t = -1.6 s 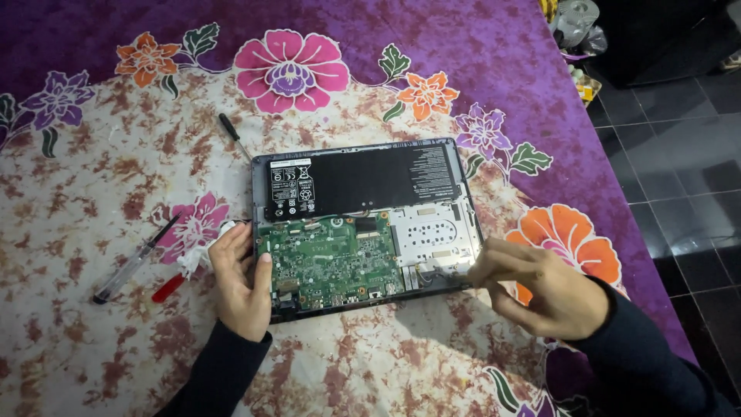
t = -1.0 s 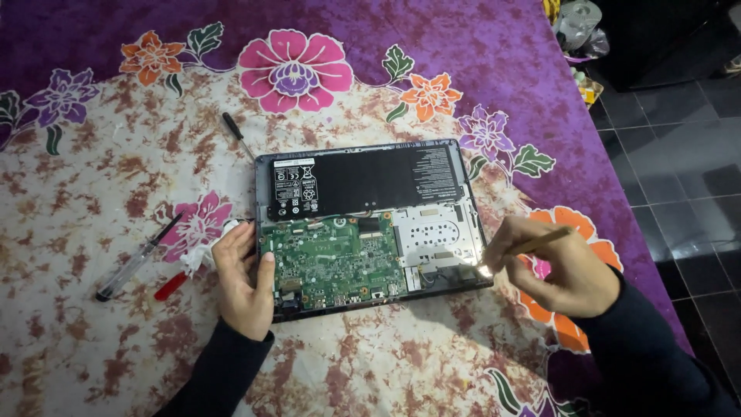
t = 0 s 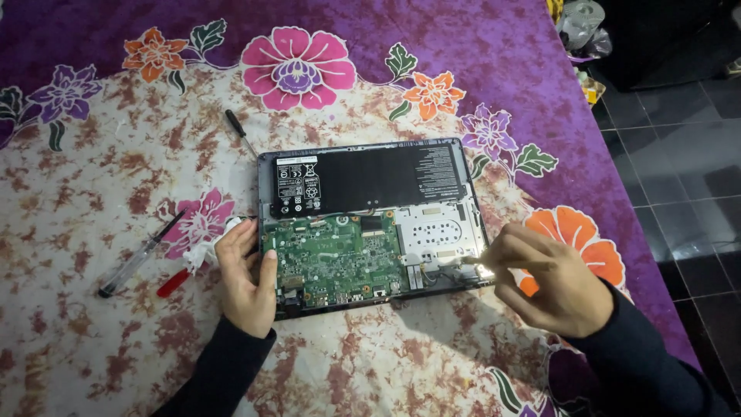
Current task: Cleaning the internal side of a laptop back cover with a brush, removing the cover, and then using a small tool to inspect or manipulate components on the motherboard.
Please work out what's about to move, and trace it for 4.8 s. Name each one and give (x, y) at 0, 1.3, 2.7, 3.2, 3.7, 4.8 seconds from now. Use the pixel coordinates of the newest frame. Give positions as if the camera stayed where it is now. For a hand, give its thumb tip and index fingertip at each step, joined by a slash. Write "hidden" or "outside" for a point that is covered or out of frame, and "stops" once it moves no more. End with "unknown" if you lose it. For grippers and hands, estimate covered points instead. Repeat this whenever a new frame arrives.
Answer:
small brush with a golden-brown handle: (509, 265) (528, 256) (492, 298) (454, 328) (463, 346) (430, 340)
right hand: (494, 269)/(496, 281) (519, 264)/(501, 271) (479, 303)/(463, 307) (458, 340)/(437, 330) (462, 358)/(443, 340) (424, 378)/(415, 359)

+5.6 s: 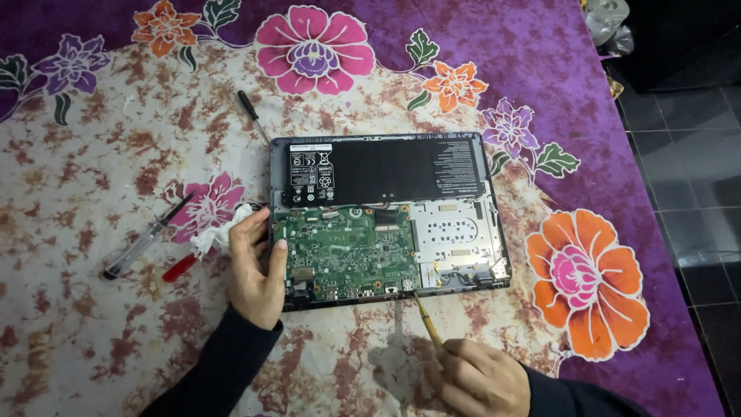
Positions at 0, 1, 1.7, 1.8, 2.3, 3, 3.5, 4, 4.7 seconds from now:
small brush with a golden-brown handle: (440, 345) (431, 344) (457, 346) (458, 340) (482, 323) (494, 297) (500, 257) (507, 251) (517, 248)
right hand: (434, 378)/(429, 367) (425, 380)/(423, 365) (480, 375)/(446, 349) (480, 356)/(445, 345) (482, 328)/(467, 335) (493, 301)/(478, 300) (494, 254)/(482, 253) (499, 246)/(488, 251) (511, 244)/(500, 248)

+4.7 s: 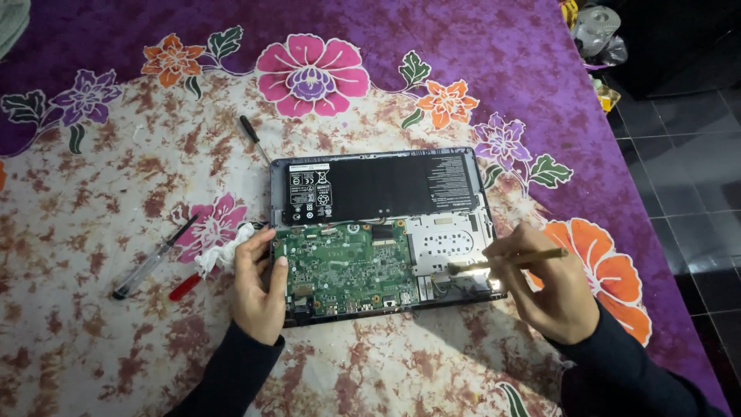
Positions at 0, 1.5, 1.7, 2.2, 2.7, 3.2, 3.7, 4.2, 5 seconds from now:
small brush with a golden-brown handle: (507, 262) (546, 243) (548, 225) (542, 209) (544, 210) (534, 212) (532, 208) (489, 222) (476, 215)
right hand: (501, 258)/(491, 262) (541, 239)/(531, 242) (543, 219)/(535, 221) (532, 207)/(523, 206) (537, 201)/(527, 203) (527, 207)/(515, 207) (521, 205)/(515, 200) (478, 225)/(473, 227) (459, 221)/(456, 223)

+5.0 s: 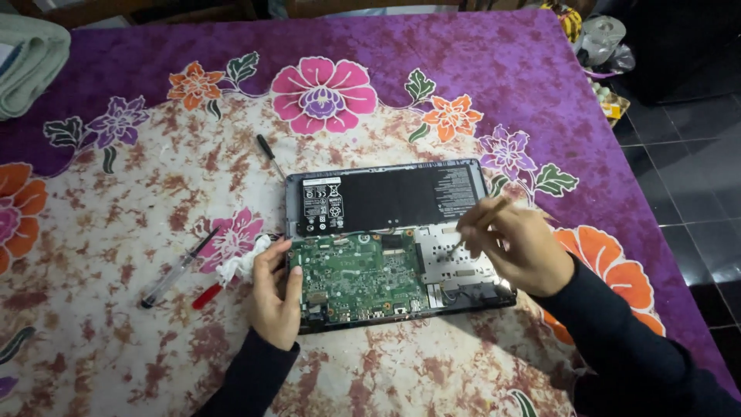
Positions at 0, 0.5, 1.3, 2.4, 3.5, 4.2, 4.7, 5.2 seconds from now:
small brush with a golden-brown handle: (480, 224) (460, 220) (469, 216) (474, 203) (480, 233) (461, 269) (457, 272) (468, 259)
right hand: (464, 230)/(461, 231) (451, 220)/(447, 225) (456, 220)/(455, 223) (474, 203)/(462, 203) (478, 233)/(468, 234) (450, 273)/(436, 271) (449, 274)/(440, 278) (461, 262)/(463, 269)

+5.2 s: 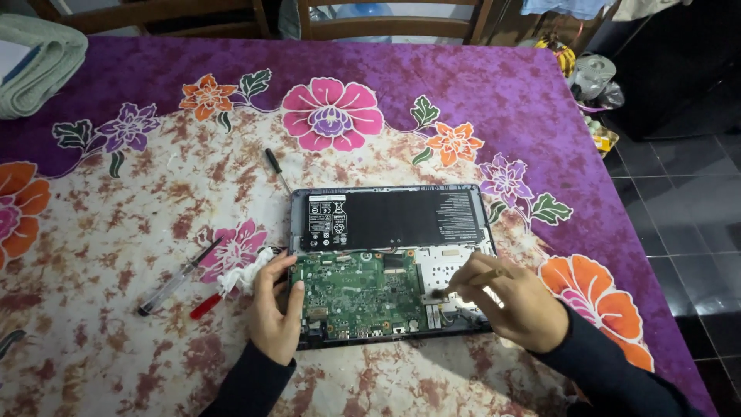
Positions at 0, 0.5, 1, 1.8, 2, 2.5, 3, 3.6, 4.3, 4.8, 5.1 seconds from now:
small brush with a golden-brown handle: (469, 283) (470, 305) (472, 289) (476, 290) (484, 292) (482, 286) (478, 283) (542, 253) (528, 228) (518, 218) (519, 222)
left hand: (297, 282)/(294, 261) (298, 282)/(294, 261) (298, 283)/(294, 262) (299, 282)/(293, 261) (298, 282)/(293, 260) (298, 282)/(293, 260) (298, 282)/(293, 260) (379, 324)/(381, 318) (389, 336)/(394, 319) stops
right hand: (462, 286)/(463, 293) (465, 311)/(453, 314) (464, 293)/(459, 299) (471, 292)/(469, 298) (475, 297)/(468, 307) (475, 288)/(472, 296) (475, 286)/(479, 294) (527, 258)/(523, 262) (523, 231)/(521, 230) (508, 221)/(517, 232) (508, 229)/(513, 236)

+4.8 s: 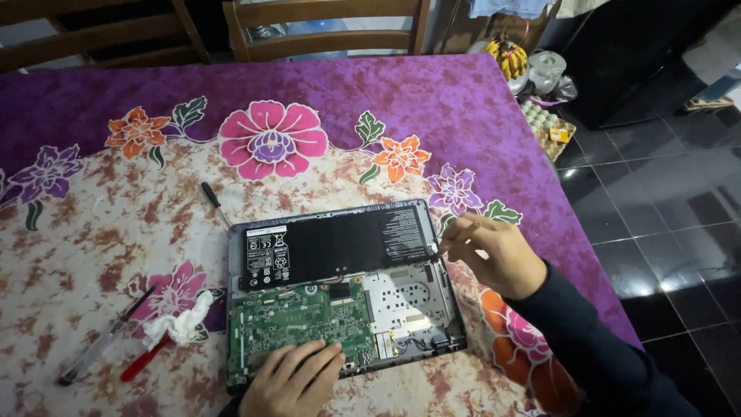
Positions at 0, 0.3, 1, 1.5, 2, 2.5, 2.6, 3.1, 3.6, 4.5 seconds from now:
small brush with a golden-brown handle: (457, 239) (460, 243) (455, 229) (446, 210) (444, 192) (451, 197) (453, 190) (452, 191) (449, 194) (436, 189)
right hand: (448, 243)/(458, 253) (449, 251)/(455, 257) (447, 231)/(446, 234) (435, 213)/(442, 220) (434, 198)/(435, 197) (438, 202)/(441, 210) (439, 195)/(439, 202) (442, 196)/(436, 203) (436, 197)/(437, 202) (430, 187)/(429, 195)

